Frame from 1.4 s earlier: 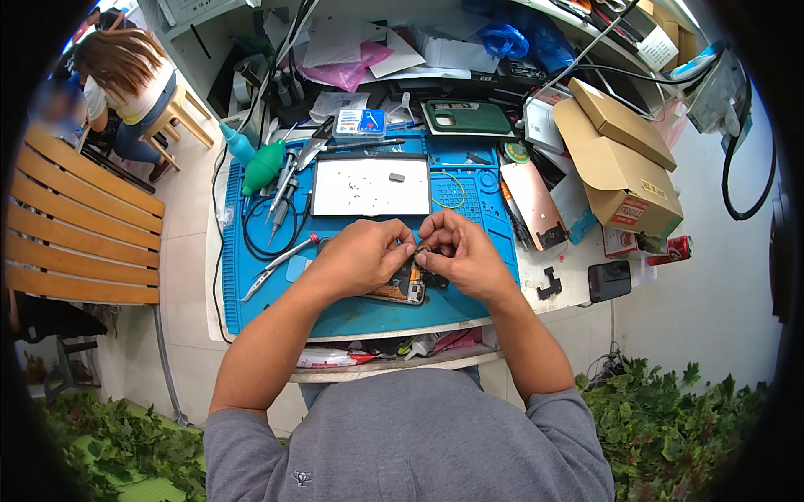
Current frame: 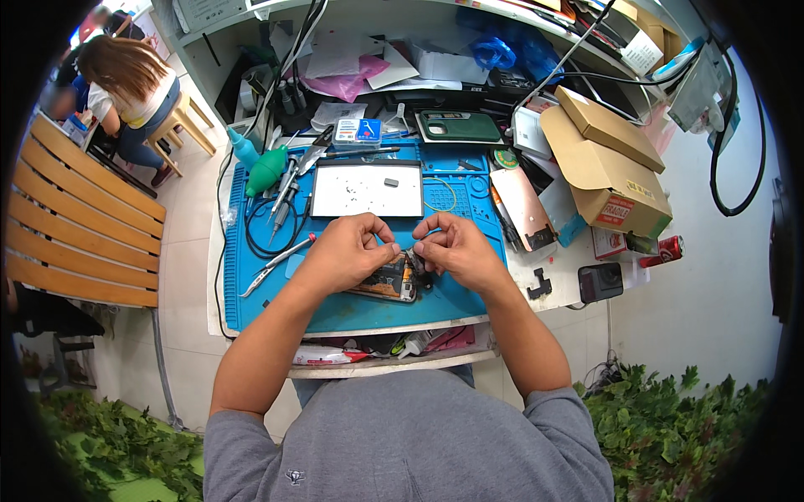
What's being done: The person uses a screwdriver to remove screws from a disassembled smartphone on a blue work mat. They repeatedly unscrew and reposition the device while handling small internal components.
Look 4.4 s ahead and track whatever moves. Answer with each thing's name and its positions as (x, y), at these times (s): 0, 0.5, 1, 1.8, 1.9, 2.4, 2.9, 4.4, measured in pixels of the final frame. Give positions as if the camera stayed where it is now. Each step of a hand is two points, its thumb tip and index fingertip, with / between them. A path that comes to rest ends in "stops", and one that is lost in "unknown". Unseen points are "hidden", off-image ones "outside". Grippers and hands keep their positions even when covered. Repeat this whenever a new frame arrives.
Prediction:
small black and silver phone module: (420, 269) (410, 268) (405, 271) (402, 272) stops
left hand: (396, 252)/(384, 252) (405, 249)/(393, 255) (406, 248)/(397, 256) (401, 249)/(395, 259) (402, 253)/(395, 263) (399, 256)/(394, 266) (395, 259)/(388, 264) (383, 257)/(377, 258)
right hand: (411, 246)/(416, 237) (413, 248)/(417, 239) (408, 268)/(413, 246) (403, 300)/(412, 254) stops

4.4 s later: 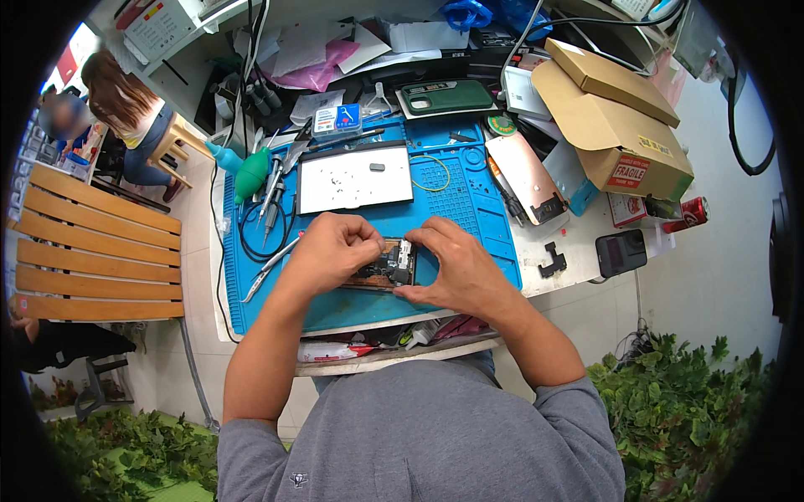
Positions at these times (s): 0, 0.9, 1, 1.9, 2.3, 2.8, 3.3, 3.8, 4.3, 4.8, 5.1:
disassembled smartphone: (371, 269) (375, 269) (375, 269) (374, 255) (370, 264) (361, 254) (358, 263) stops
silver screwdriver with red cap: (284, 250) (284, 250) (284, 250) (284, 250) (284, 250) (284, 250) (284, 250) (280, 247) (351, 135) (359, 134) (342, 126)
left hand: (379, 247)/(374, 247) (386, 249)/(391, 235) (388, 250)/(393, 235) (395, 288)/(400, 262) (386, 275)/(392, 252) (392, 303)/(403, 285) (341, 273)/(341, 251) (265, 267)/(271, 246) (363, 153)/(350, 131) (370, 147)/(368, 134) (358, 135)/(358, 133)
right hand: (401, 290)/(407, 240) (406, 292)/(413, 241) (408, 290)/(412, 242) (419, 290)/(413, 243) (412, 309)/(408, 276) (417, 313)/(410, 277) (427, 318)/(417, 283) (417, 319)/(415, 285) (405, 308)/(409, 288) stops

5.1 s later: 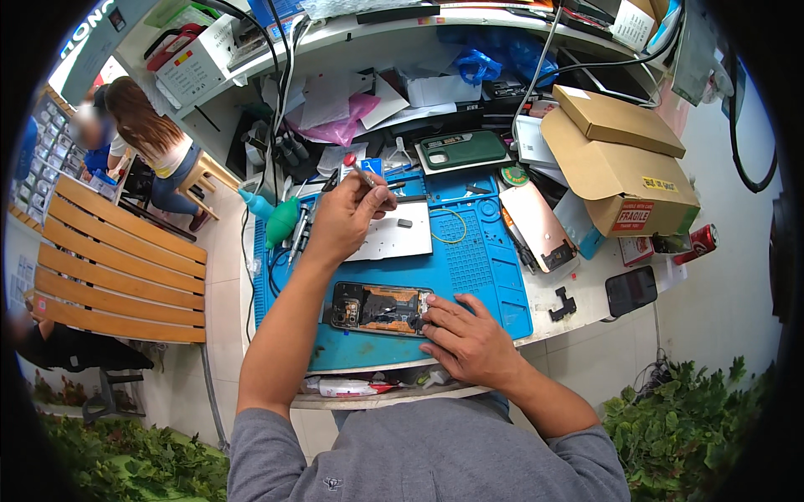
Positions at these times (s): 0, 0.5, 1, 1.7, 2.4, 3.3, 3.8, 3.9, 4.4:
silver screwdriver with red cap: (367, 181) (361, 207) (366, 212) (392, 255) (391, 256) hidden hidden hidden hidden
left hand: (382, 189)/(381, 186) (376, 218)/(349, 168) (380, 222)/(353, 170) (402, 262)/(375, 214) (401, 264)/(374, 215) (410, 284)/(420, 272) (422, 281)/(433, 267) (423, 283)/(433, 270) (415, 281)/(427, 270)

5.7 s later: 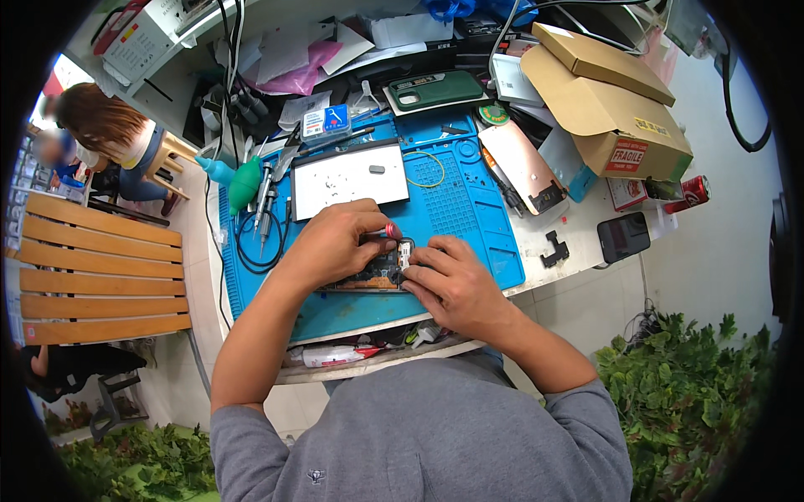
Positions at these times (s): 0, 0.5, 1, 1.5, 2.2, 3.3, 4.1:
disassembled smartphone: (371, 272) (369, 268) (364, 264) (366, 267) (359, 263) (355, 259) (373, 261)
silver screwdriver with red cap: (381, 233) (382, 233) (367, 229) (378, 235) (352, 239) (339, 262) (360, 260)
left hand: (386, 246)/(392, 236) (389, 244)/(401, 227) (377, 241)/(375, 232) (383, 244)/(384, 237) (358, 249)/(367, 236) (346, 262)/(354, 242) (367, 262)/(378, 244)
right hand: (411, 289)/(409, 272) (412, 284)/(408, 248) (411, 283)/(407, 248) (412, 282)/(407, 245) (408, 284)/(404, 250) stops

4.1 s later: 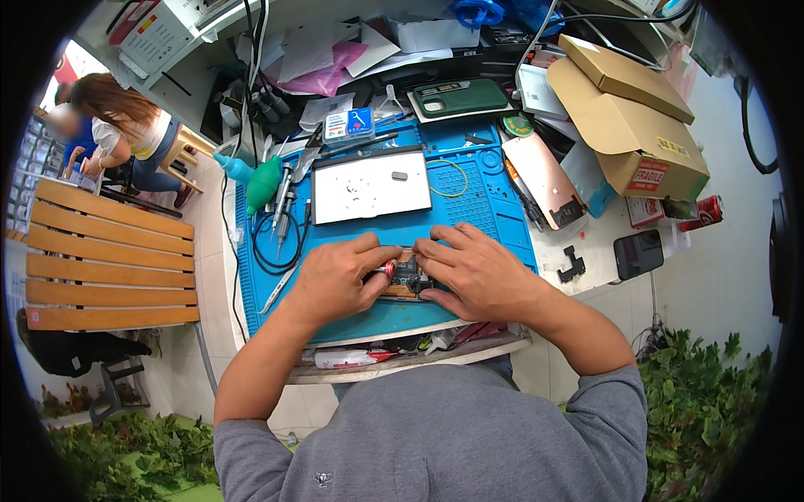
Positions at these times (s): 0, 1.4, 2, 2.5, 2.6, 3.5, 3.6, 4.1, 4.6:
disassembled smartphone: (398, 277) (399, 279) (400, 279) (402, 282) (401, 281) (395, 281) (393, 280) (384, 281) (382, 280)
silver screwdriver with red cap: (378, 270) (387, 262) (391, 263) (400, 262) (396, 261) (394, 243) (393, 236) (404, 228) (406, 225)
left hand: (385, 271)/(396, 254) (391, 266)/(404, 253) (392, 268)/(409, 255) (391, 270)/(411, 252) (391, 269)/(412, 252) (406, 249)/(399, 244) (406, 246)/(396, 243) (409, 246)/(395, 241) (403, 249)/(398, 240)

